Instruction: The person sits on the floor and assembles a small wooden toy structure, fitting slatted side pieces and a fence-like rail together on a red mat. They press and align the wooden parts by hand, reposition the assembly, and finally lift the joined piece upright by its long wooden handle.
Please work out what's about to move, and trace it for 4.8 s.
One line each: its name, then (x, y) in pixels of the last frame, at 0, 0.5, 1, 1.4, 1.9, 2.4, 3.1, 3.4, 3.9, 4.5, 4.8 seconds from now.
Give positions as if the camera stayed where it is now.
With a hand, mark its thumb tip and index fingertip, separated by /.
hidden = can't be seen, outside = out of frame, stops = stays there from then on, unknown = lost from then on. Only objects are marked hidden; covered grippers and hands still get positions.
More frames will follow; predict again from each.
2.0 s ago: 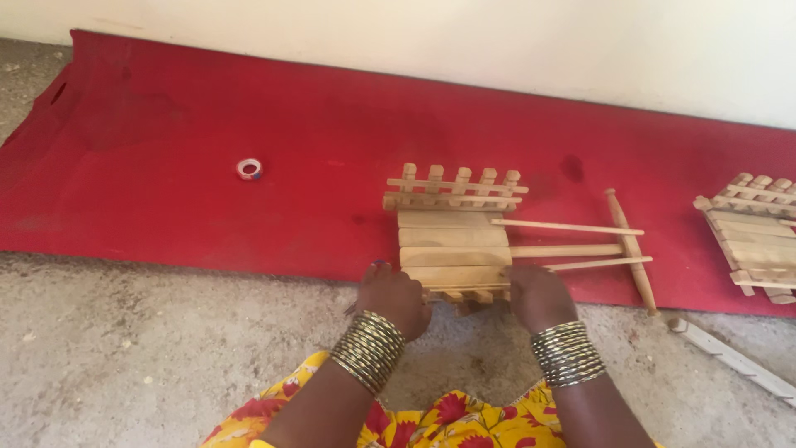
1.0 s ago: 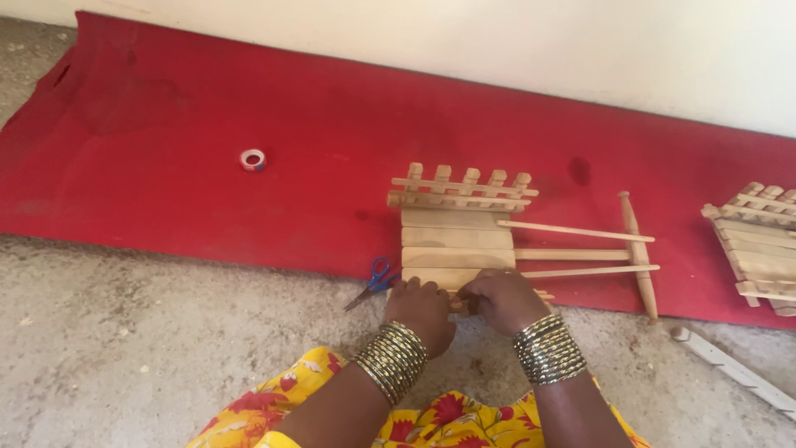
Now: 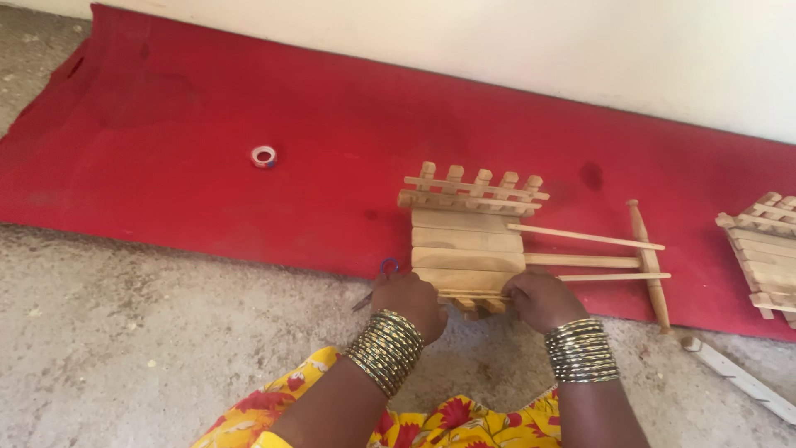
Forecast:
left hand: (442, 313)/(420, 301) (444, 315)/(426, 301) (454, 319)/(433, 306) (449, 307)/(438, 312) (451, 291)/(446, 296) (462, 306)/(453, 305) (470, 317)/(461, 307) (474, 312)/(464, 308) (477, 312)/(466, 308) (473, 311)/(466, 310) (478, 309)/(469, 304)
right hand: (511, 291)/(510, 291) (540, 293)/(535, 294) (518, 295)/(517, 292) (480, 295)/(471, 291) (515, 280)/(502, 278) (495, 289)/(492, 286) (448, 243)/(448, 245) (500, 221)/(504, 230) (510, 221)/(512, 229) (453, 198)/(449, 194) (518, 202)/(514, 205)

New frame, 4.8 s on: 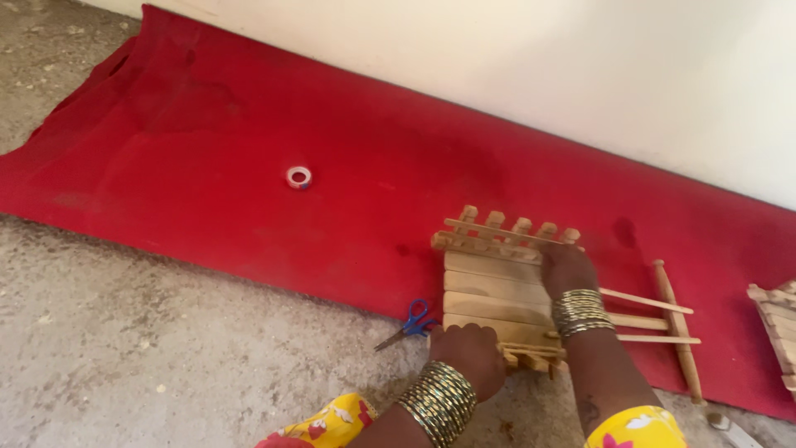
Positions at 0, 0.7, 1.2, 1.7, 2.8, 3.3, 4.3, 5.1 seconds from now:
wooden toy cart with slatted rails and long handle: (512, 296) (501, 297) (493, 301) (494, 299) (466, 248) stops
small grey piece of sandpaper: hidden hidden (433, 280) (417, 292) (473, 294) (467, 298) (475, 312) (473, 314)
left hand: (496, 356)/(486, 349) (472, 327)/(466, 329) (430, 283)/(427, 281) (422, 297)/(430, 292) (467, 300)/(465, 292) (462, 301)/(456, 290) (471, 312)/(470, 307) (469, 312)/(471, 307)
right hand: (542, 246)/(536, 248) (571, 315)/(572, 312) (577, 347)/(579, 345) (547, 333)/(552, 331) (507, 327)/(495, 305) (491, 324)/(492, 296) (522, 345)/(512, 320) (494, 316)/(485, 296)

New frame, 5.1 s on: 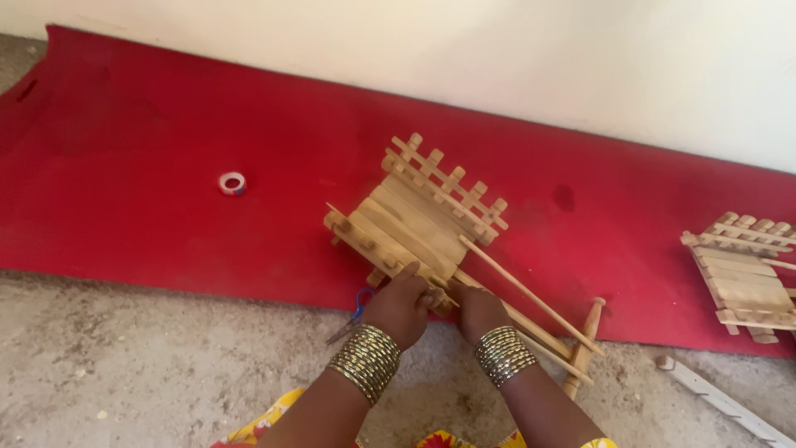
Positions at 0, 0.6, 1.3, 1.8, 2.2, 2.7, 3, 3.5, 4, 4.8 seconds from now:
wooden toy cart with slatted rails and long handle: (419, 235) (420, 235) (423, 234) (418, 235) (409, 234) (401, 237) (404, 238) stops
left hand: (427, 296)/(429, 291) (429, 293)/(433, 291) (433, 295)/(440, 290) (436, 296)/(436, 292) (418, 298)/(419, 284) (415, 302)/(406, 301) (421, 302)/(415, 298) (425, 303)/(420, 299) stops
right hand: (458, 297)/(448, 279) (519, 331)/(514, 323) (542, 350)/(536, 348) (475, 319)/(467, 301) (485, 328)/(483, 326) (500, 337)/(496, 334) (508, 312)/(507, 295) (517, 300)/(503, 274) (507, 307)/(507, 304) (503, 301)/(504, 295)

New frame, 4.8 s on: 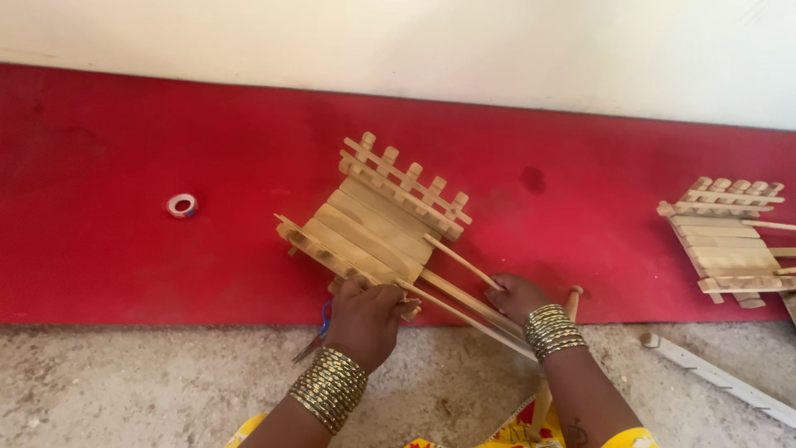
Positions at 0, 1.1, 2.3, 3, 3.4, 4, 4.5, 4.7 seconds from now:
left hand: (406, 306)/(401, 303) (412, 306)/(408, 302) (423, 302)/(421, 297) (420, 305)/(413, 302) (420, 301)/(416, 296) stops
right hand: (489, 292)/(490, 286) (504, 269)/(500, 259) (543, 321)/(533, 300) (484, 279)/(477, 269) (569, 330)/(558, 323) (472, 297)/(470, 293) (484, 305)/(481, 300) (499, 311)/(497, 307)

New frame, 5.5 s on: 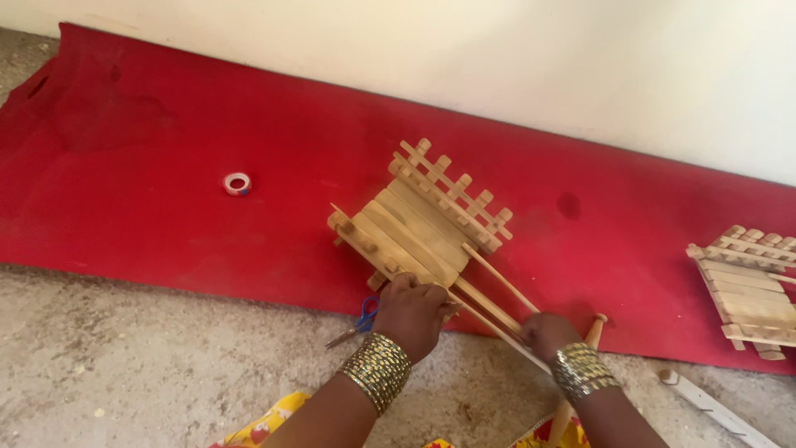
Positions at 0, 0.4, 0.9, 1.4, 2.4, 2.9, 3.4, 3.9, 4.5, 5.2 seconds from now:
left hand: (453, 309)/(445, 304) (452, 308)/(445, 303) (450, 308)/(444, 302) (450, 308)/(443, 303) (435, 302)/(439, 299) (448, 330)/(443, 314) (458, 334)/(459, 323) (472, 338)/(467, 332) stops
right hand: (526, 335)/(525, 338) (502, 314)/(502, 313) (527, 333)/(531, 339) (485, 302)/(482, 301) (452, 278)/(449, 269) (448, 279)/(447, 277) (446, 245)/(442, 247) (438, 241)/(432, 240) (372, 243)/(362, 240) (406, 234)/(404, 234)

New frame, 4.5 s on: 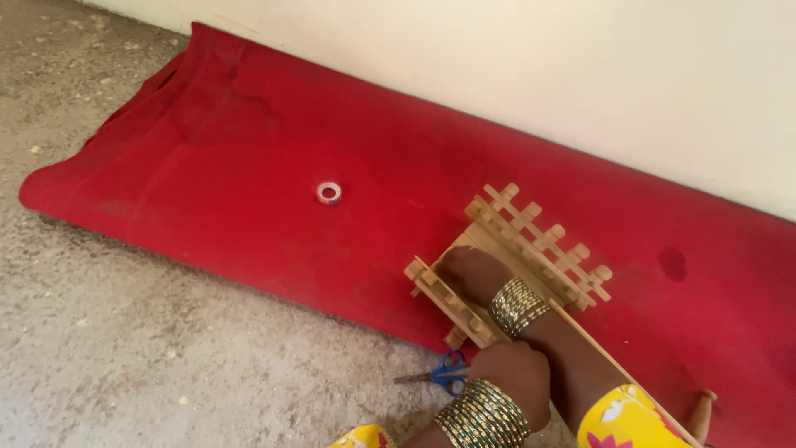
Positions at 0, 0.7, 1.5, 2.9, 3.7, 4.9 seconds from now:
wooden toy cart with slatted rails and long handle: (502, 286) (503, 285) (504, 281) (485, 276) (489, 278) (480, 277)
left hand: (531, 394)/(527, 380) (538, 395)/(532, 383) (520, 369)/(516, 361) (507, 370)/(501, 362) (514, 369)/(514, 356) (472, 316)/(458, 325)
right hand: (444, 267)/(433, 261) (477, 261)/(474, 260) (544, 347)/(541, 347) (569, 367)/(568, 357) (560, 363)/(563, 354) (540, 377)/(539, 359)

